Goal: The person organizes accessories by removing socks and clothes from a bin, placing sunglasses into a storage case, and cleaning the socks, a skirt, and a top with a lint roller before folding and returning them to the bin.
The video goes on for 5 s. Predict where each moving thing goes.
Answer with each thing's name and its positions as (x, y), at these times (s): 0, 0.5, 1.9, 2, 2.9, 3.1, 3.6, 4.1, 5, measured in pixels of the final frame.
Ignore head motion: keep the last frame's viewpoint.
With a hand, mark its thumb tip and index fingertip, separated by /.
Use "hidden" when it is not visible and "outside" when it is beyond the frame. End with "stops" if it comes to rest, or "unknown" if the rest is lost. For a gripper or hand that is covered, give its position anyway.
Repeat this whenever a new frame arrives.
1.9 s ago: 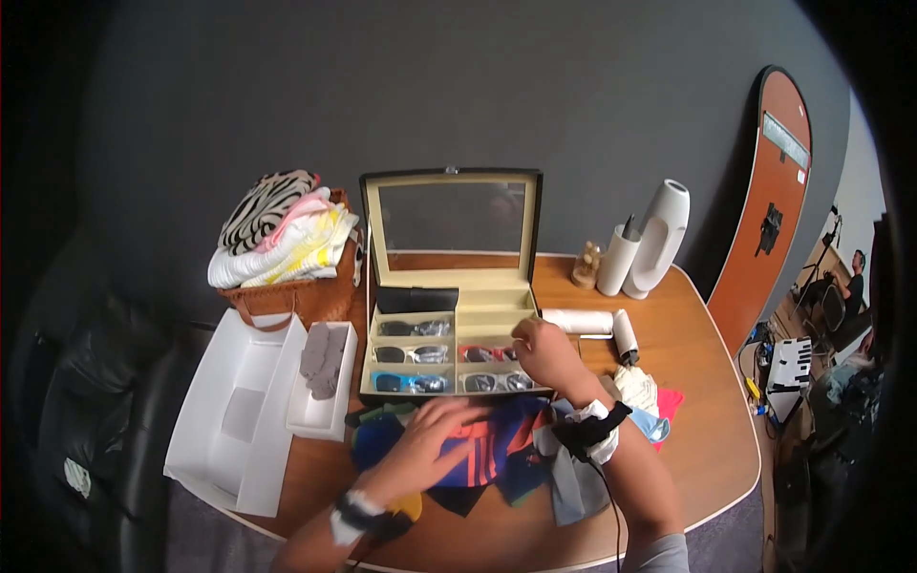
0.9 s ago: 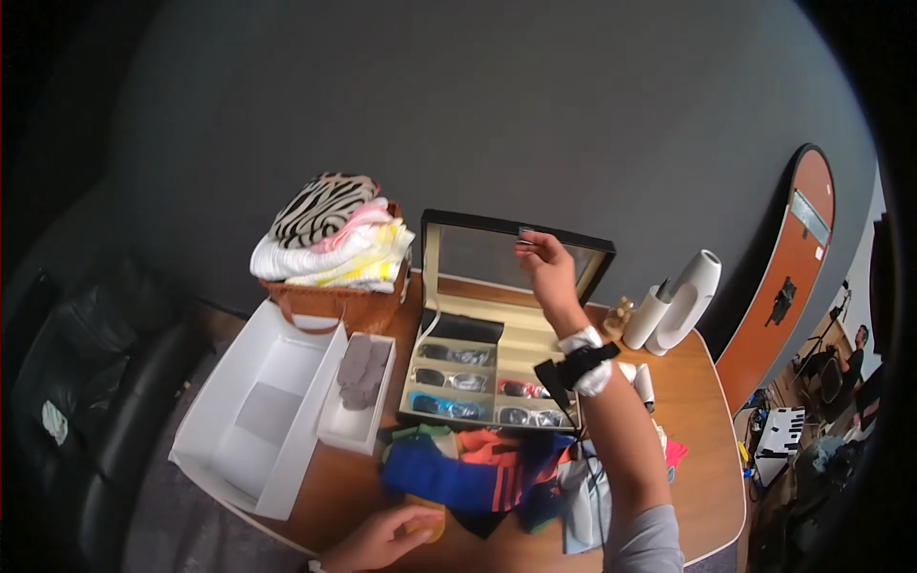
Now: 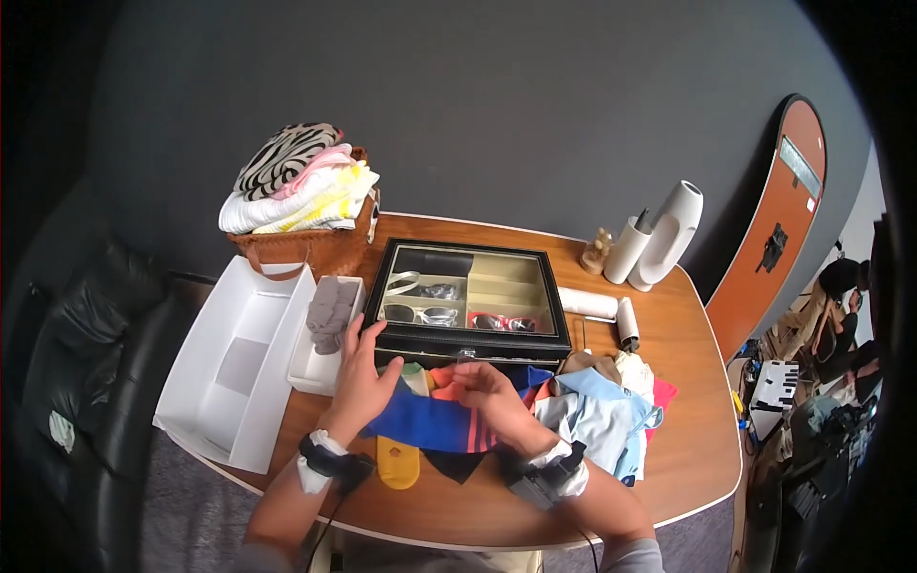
left hand: (396, 361)/(382, 322) (403, 384)/(391, 343) (389, 349)/(374, 315) (388, 347)/(371, 318) (390, 342)/(370, 313) (413, 405)/(405, 360) (432, 486)/(430, 441) (437, 475)/(434, 430) (430, 470)/(428, 429)
right hand: (460, 395)/(454, 372) (499, 400)/(492, 388) (555, 351)/(572, 329) (551, 360)/(569, 344) (546, 368)/(561, 350) (556, 397)/(573, 364) (579, 477)/(615, 440) (579, 460)/(608, 433) (627, 338)/(631, 344)

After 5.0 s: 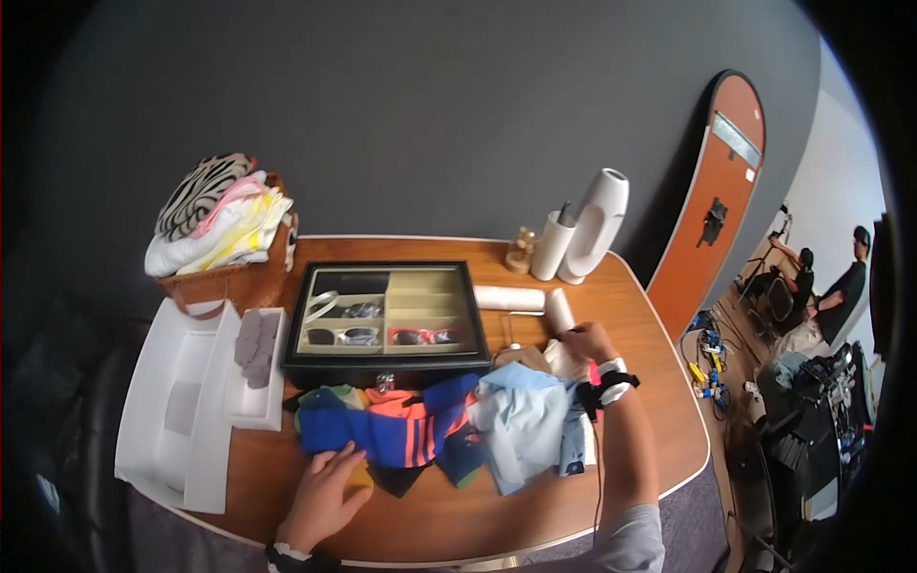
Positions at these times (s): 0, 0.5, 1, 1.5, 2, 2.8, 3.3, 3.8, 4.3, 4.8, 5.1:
long blue sock with orange stripes: (397, 440) (397, 440) (397, 440) (397, 440) (386, 432) (371, 449) (362, 476) (366, 465) (370, 477) (405, 536) (405, 535)
lint roller with dark handle: (562, 318) (608, 306) (489, 416) (489, 398) (504, 417) (398, 516) (399, 496) (451, 384) (513, 416) (523, 498) (463, 471)
left hand: (369, 493)/(360, 453) (356, 482)/(347, 447) (361, 439)/(347, 379) (365, 426)/(350, 369) (321, 432)/(323, 425) (354, 510)/(341, 490) (334, 511)/(329, 492) (297, 515)/(308, 509) (262, 498)/(272, 491) (366, 527)/(364, 492) (383, 517)/(375, 469)
right hand: (561, 334)/(567, 339) (605, 327)/(602, 315) (506, 438)/(511, 411) (508, 419)/(510, 393) (522, 442)/(528, 415) (435, 529)/(398, 524) (426, 514)/(405, 500) (462, 396)/(451, 399) (530, 438)/(508, 427) (546, 507)/(532, 497) (483, 483)/(469, 474)

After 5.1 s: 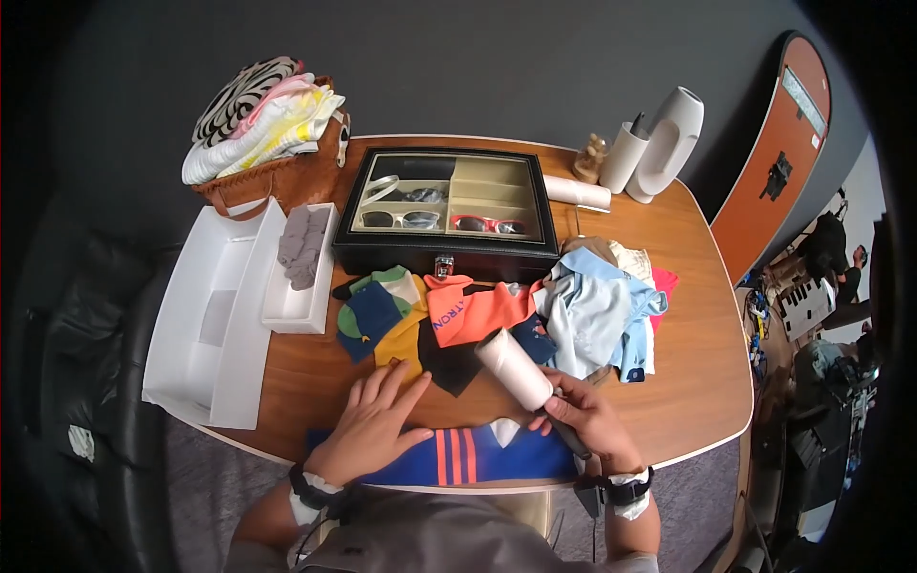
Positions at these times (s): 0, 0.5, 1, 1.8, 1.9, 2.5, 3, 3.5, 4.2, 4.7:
long blue sock with orange stripes: (450, 456) (450, 456) (450, 452) (449, 428) stops
lint roller with dark handle: (526, 384) (535, 453) (538, 435) (569, 413) (575, 407) (431, 444) (411, 445) (361, 434) (364, 434) (472, 435)
left hand: (429, 433)/(426, 377) (442, 393)/(444, 341) (396, 482)/(386, 427) (367, 441)/(356, 399) (367, 438)/(358, 398) (418, 459)/(397, 394) (403, 444)/(395, 406) (302, 415)/(289, 386) (312, 424)/(317, 406) (313, 423)/(317, 409)
right hand: (544, 401)/(529, 389) (563, 462)/(547, 443) (560, 452)/(550, 433) (584, 436)/(581, 417) (587, 429)/(586, 410) (454, 473)/(445, 446) (429, 499)/(440, 493) (359, 483)/(375, 501) (358, 476)/(376, 502) (461, 474)/(466, 497)

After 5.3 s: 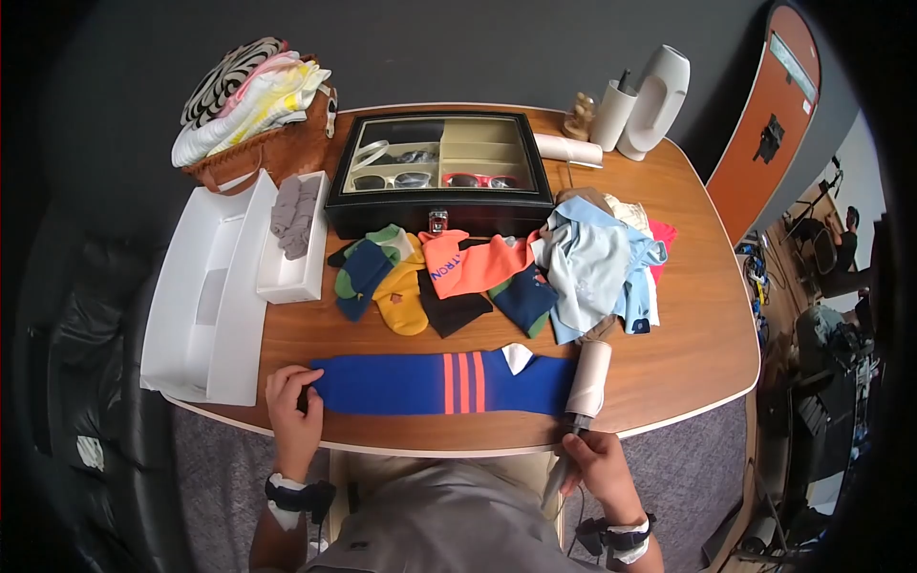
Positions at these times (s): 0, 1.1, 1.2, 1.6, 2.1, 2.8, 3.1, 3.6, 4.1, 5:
lint roller with dark handle: (586, 395) (341, 399) (365, 396) (481, 390) (586, 399) (405, 399) (314, 409) (452, 393) (590, 404) (660, 307)
left hand: (312, 392)/(317, 376) (312, 396)/(304, 359) (312, 397)/(317, 373) (313, 397)/(320, 376) (314, 398)/(322, 378) (304, 393)/(287, 355) (313, 393)/(276, 346) (313, 400)/(317, 375) (312, 400)/(317, 375) (319, 410)/(322, 395)
right hand: (567, 435)/(561, 455) (353, 446)/(370, 468) (374, 442)/(389, 465) (476, 433)/(483, 456) (567, 438)/(562, 458) (415, 450)/(429, 467) (329, 455)/(351, 475) (454, 436)/(463, 458) (574, 439)/(568, 460) (656, 341)/(663, 351)

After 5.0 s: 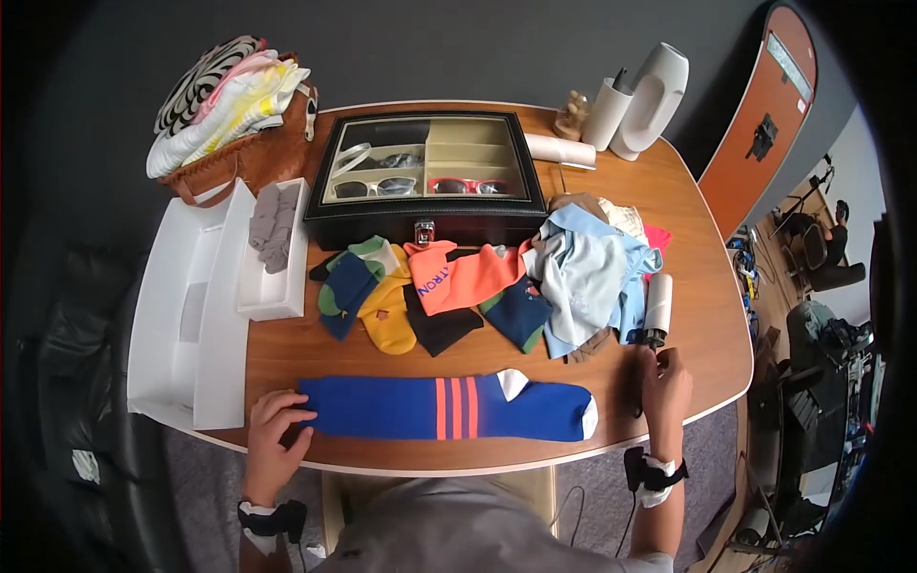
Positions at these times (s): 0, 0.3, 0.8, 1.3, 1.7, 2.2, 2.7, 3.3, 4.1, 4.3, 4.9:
long blue sock with orange stripes: (447, 408) (446, 409) (447, 451) (453, 411) stops
lint roller with dark handle: (656, 319) (657, 319) (657, 319) (657, 319) (656, 322) (519, 395) (320, 434) (443, 424) (611, 407) (518, 409) (336, 422)
left hand: (308, 432)/(310, 418) (308, 428)/(310, 419) (268, 405)/(271, 401) (321, 415)/(315, 390) (305, 410)/(298, 387) (290, 408)/(281, 383) (297, 412)/(269, 372) (310, 416)/(313, 389) (309, 415)/(314, 389) (299, 413)/(293, 383) (303, 416)/(295, 375)
right hand: (651, 353)/(658, 362) (589, 436)/(589, 418) (616, 393)/(610, 392) (579, 401)/(584, 384) (644, 359)/(650, 371) (496, 465)/(500, 466) (336, 489)/(356, 489) (440, 476)/(452, 487) (591, 449)/(584, 465) (507, 467)/(511, 476) (341, 473)/(365, 480)

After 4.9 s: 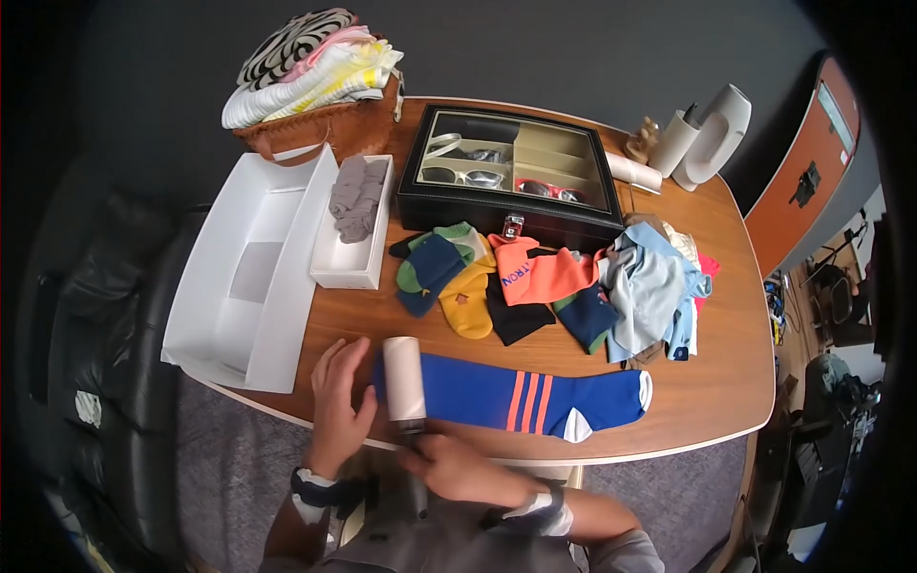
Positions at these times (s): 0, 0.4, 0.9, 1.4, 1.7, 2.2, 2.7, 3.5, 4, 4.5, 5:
long blue sock with orange stripes: (516, 401) (516, 401) (516, 401) (516, 401) (516, 401) (516, 401) (516, 401) (516, 401) (518, 409) (512, 392) (525, 356)
lint roller with dark handle: (405, 398) (499, 401) (638, 413) (500, 407) (384, 406) (496, 406) (625, 414) (712, 349) (714, 342) stops
left hand: (367, 389)/(370, 345) (367, 391)/(386, 365) (367, 391)/(386, 365) (364, 392)/(352, 339) (368, 397)/(342, 337) (369, 400)/(385, 365) (370, 399)/(386, 366) (383, 376)/(379, 340) (391, 376)/(384, 358) (385, 343)/(383, 332) (340, 359)/(348, 354)
right hand: (399, 451)/(417, 461) (481, 454)/(490, 462) (608, 457)/(602, 468) (487, 461)/(495, 457) (385, 459)/(404, 468) (484, 457)/(493, 470) (599, 455)/(591, 471) (694, 373)/(693, 389) (658, 387)/(665, 377) (641, 399)/(648, 390) (675, 392)/(680, 381)

